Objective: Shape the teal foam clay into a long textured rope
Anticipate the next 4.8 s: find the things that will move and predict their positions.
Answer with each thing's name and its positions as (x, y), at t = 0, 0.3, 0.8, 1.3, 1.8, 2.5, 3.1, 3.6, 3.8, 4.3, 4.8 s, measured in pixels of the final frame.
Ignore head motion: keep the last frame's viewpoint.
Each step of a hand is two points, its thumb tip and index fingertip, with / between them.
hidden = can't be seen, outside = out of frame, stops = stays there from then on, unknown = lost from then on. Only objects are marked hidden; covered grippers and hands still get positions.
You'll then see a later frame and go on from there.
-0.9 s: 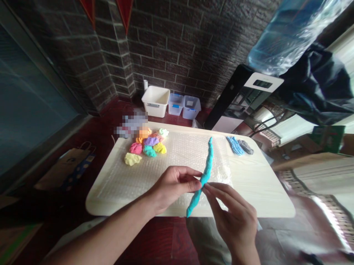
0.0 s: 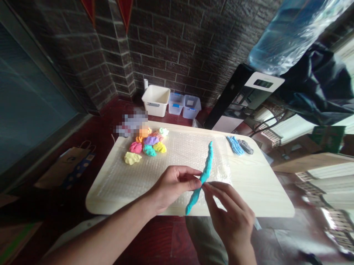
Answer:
long teal foam clay rope: (204, 177) (204, 179) (203, 179) (206, 180) (205, 182) (205, 182) (203, 179) (204, 176) (205, 176) (206, 171) (210, 172)
left hand: (206, 185)/(204, 174) (207, 186)/(204, 175) (207, 187)/(203, 175) (204, 179)/(206, 172) (207, 184)/(206, 175) (207, 188)/(204, 176) (206, 189)/(203, 175) (205, 184)/(203, 174) (205, 190)/(202, 176) (206, 195)/(202, 174) (205, 194)/(204, 175)

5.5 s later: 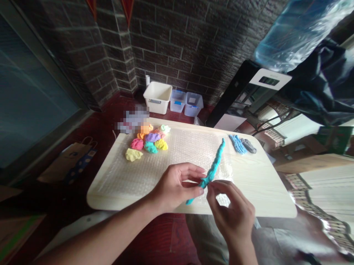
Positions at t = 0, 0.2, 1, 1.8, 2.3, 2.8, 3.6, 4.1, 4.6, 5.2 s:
long teal foam clay rope: (212, 172) (211, 169) (211, 174) (211, 177) (206, 166) (229, 172) (199, 161) (193, 160) (191, 155) (189, 159)
left hand: (207, 193)/(206, 174) (206, 192)/(204, 172) (208, 193)/(202, 169) (209, 197)/(209, 175) (201, 178)/(195, 159) (210, 195)/(203, 182) (197, 175)/(199, 182) (194, 179)/(201, 180) (193, 172)/(194, 168) (183, 151)/(184, 152)
right hand: (210, 188)/(209, 187) (210, 189)/(209, 182) (209, 188)/(209, 186) (208, 188)/(207, 188) (219, 178)/(211, 177) (220, 174)/(218, 181) (202, 167)/(198, 169) (199, 207)/(201, 183) (188, 185)/(190, 171) (189, 157)/(185, 161)

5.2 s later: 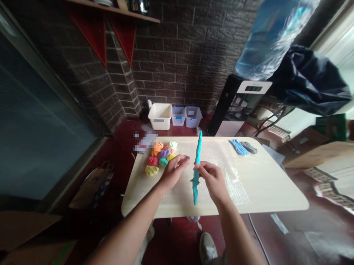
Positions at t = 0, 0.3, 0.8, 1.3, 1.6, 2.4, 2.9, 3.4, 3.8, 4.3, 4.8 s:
long teal foam clay rope: (197, 166) (189, 168) (191, 178) (207, 161) (208, 159) (208, 160) (212, 158) (216, 155) (220, 153) (223, 157) (215, 166)
left hand: (191, 161)/(192, 161) (191, 155)/(191, 156) (201, 164)/(200, 167) (208, 163)/(208, 165) (210, 162)/(209, 163) (209, 161)/(209, 164) (213, 157)/(214, 161) (223, 156)/(222, 160) (222, 155)/(222, 160) (224, 157)/(223, 163) (226, 158)/(225, 163)
right hand: (196, 165)/(194, 169) (188, 173)/(188, 175) (204, 154)/(203, 153) (212, 154)/(210, 155) (212, 154)/(210, 155) (209, 156)/(208, 158) (213, 153)/(211, 156) (222, 151)/(220, 158) (223, 152)/(221, 154) (227, 152)/(224, 159) (225, 154)/(224, 160)

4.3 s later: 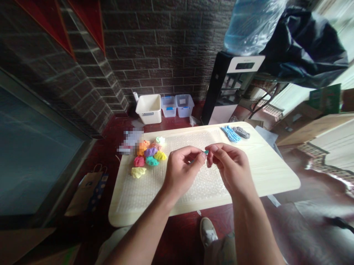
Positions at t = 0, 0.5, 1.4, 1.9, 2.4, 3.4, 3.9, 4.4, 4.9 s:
long teal foam clay rope: (206, 152) (197, 165) (178, 193) (177, 194) stops
left hand: (207, 153)/(207, 160) (209, 154)/(209, 160) (208, 162)/(207, 170) (209, 163)/(208, 170) (211, 164)/(211, 171) stops
right hand: (210, 147)/(208, 155) (208, 149)/(208, 156) (209, 163)/(206, 162) (211, 164)/(208, 161) (214, 163)/(211, 158) (212, 164)/(211, 160) (212, 166)/(213, 164) stops

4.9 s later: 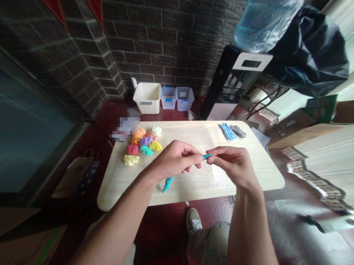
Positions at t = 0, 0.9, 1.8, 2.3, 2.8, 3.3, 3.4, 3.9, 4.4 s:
long teal foam clay rope: (168, 183) (190, 161) (188, 163) (187, 163) (183, 166) (173, 178) stops
left hand: (205, 159)/(205, 164) (204, 141)/(201, 141) (205, 140)/(203, 140) (208, 142)/(199, 136) (210, 149)/(201, 139) (207, 152)/(200, 142) (208, 153)/(200, 143) (207, 155)/(201, 144) (207, 156)/(203, 146)
right hand: (207, 160)/(208, 157) (203, 141)/(202, 147) (204, 140)/(203, 145) (208, 143)/(206, 137) (209, 153)/(208, 152) (206, 157)/(206, 158) (207, 156)/(207, 158) (204, 162)/(204, 158) (205, 162)/(206, 160)

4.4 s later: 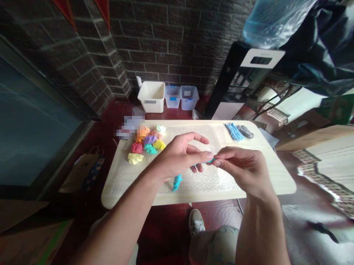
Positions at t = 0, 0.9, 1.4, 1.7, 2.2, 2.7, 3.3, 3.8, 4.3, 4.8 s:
long teal foam clay rope: (178, 180) (189, 158) (209, 161) (210, 162) (210, 164) (211, 165) (207, 162) stops
left hand: (216, 157)/(210, 146) (209, 163)/(208, 172) (208, 163)/(208, 170) (209, 163)/(207, 172) (209, 166)/(207, 174) (210, 166)/(208, 174) (208, 166)/(207, 170) (209, 165)/(207, 169) (208, 163)/(206, 171) (211, 162)/(205, 170)
right hand: (213, 163)/(214, 162) (209, 169)/(208, 162) (211, 167)/(210, 160) (210, 169)/(209, 162) (209, 170)/(208, 162) (208, 171)/(207, 166) (210, 169)/(208, 163) (210, 166)/(208, 162) (208, 168)/(207, 162) (207, 169)/(204, 161)

